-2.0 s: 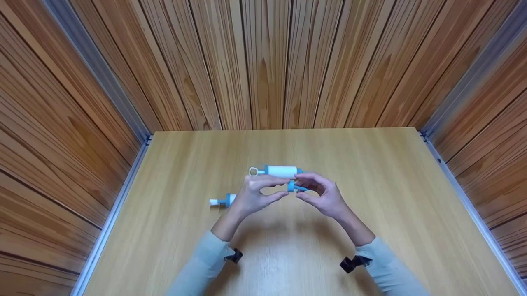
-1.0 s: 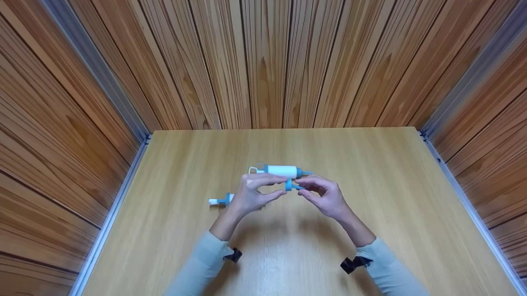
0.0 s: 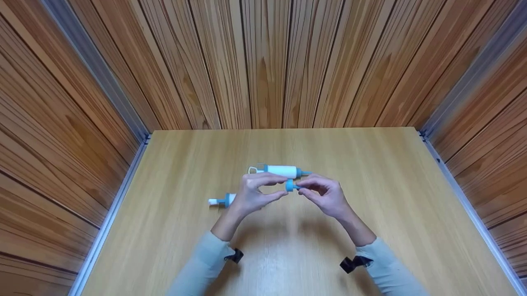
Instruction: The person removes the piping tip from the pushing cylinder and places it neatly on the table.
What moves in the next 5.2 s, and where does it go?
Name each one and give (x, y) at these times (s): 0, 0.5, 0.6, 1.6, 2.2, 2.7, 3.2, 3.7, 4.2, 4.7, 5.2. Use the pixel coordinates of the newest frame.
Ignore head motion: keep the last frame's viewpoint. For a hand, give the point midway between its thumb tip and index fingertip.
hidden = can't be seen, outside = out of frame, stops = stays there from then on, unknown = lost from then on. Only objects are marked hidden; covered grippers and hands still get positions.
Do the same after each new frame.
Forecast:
blue screw ring: (290, 186) (289, 188) (289, 188) (292, 187) (294, 189) (298, 187) (298, 186) (304, 185) (309, 187) (315, 185) (326, 183)
right hand: (302, 190) (300, 192) (300, 191) (299, 189) (299, 190) (303, 188) (304, 187) (309, 186) (314, 187) (321, 186) (331, 185)

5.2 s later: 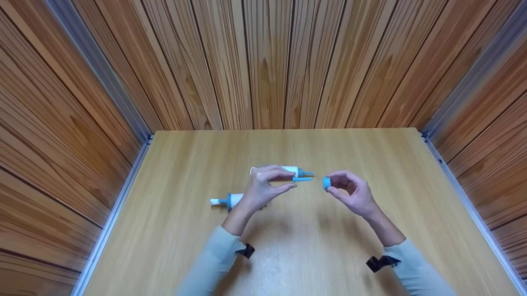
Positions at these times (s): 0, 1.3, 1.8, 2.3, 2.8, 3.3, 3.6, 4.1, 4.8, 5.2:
blue screw ring: (327, 183) (339, 182) (344, 187) (349, 195) (351, 200) stops
blue piping tip: (302, 179) (307, 179) (309, 188) (309, 194) (309, 200) stops
left hand: (299, 181) (306, 180) (308, 189) (308, 194) (309, 200) (307, 202) (307, 202) (307, 202) (307, 192) (304, 181)
right hand: (332, 185) (344, 183) (349, 189) (352, 196) (356, 201) (352, 200) (351, 201) (351, 201) (357, 195) (356, 192)

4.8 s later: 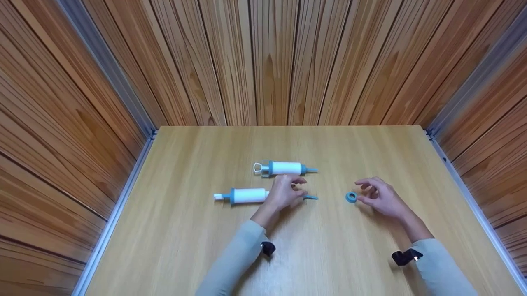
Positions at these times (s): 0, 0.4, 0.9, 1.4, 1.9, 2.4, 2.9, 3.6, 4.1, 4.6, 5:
left hand: (310, 188) (307, 178) (296, 167) (287, 164) (283, 167) (280, 168) (280, 169) (278, 165) (276, 167) (277, 170) (277, 173)
right hand: (360, 192) (359, 188) (350, 186) (343, 184) (342, 181) (342, 178) (341, 179) (341, 172) (338, 170) (331, 170) (329, 172)

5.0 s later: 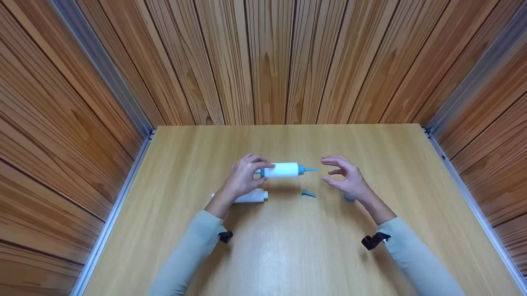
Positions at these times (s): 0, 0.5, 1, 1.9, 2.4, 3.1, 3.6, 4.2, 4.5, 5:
white piping cylinder with plunger: (280, 169) (282, 171) (285, 173) (288, 177) stops
blue cap with nozzle: (305, 169) (308, 171) (313, 173) (318, 177) (319, 178) stops
left hand: (275, 173) (276, 174) (279, 177) (281, 182) (284, 184) stops
right hand: (327, 171) (322, 172) (318, 175) (317, 180) stops

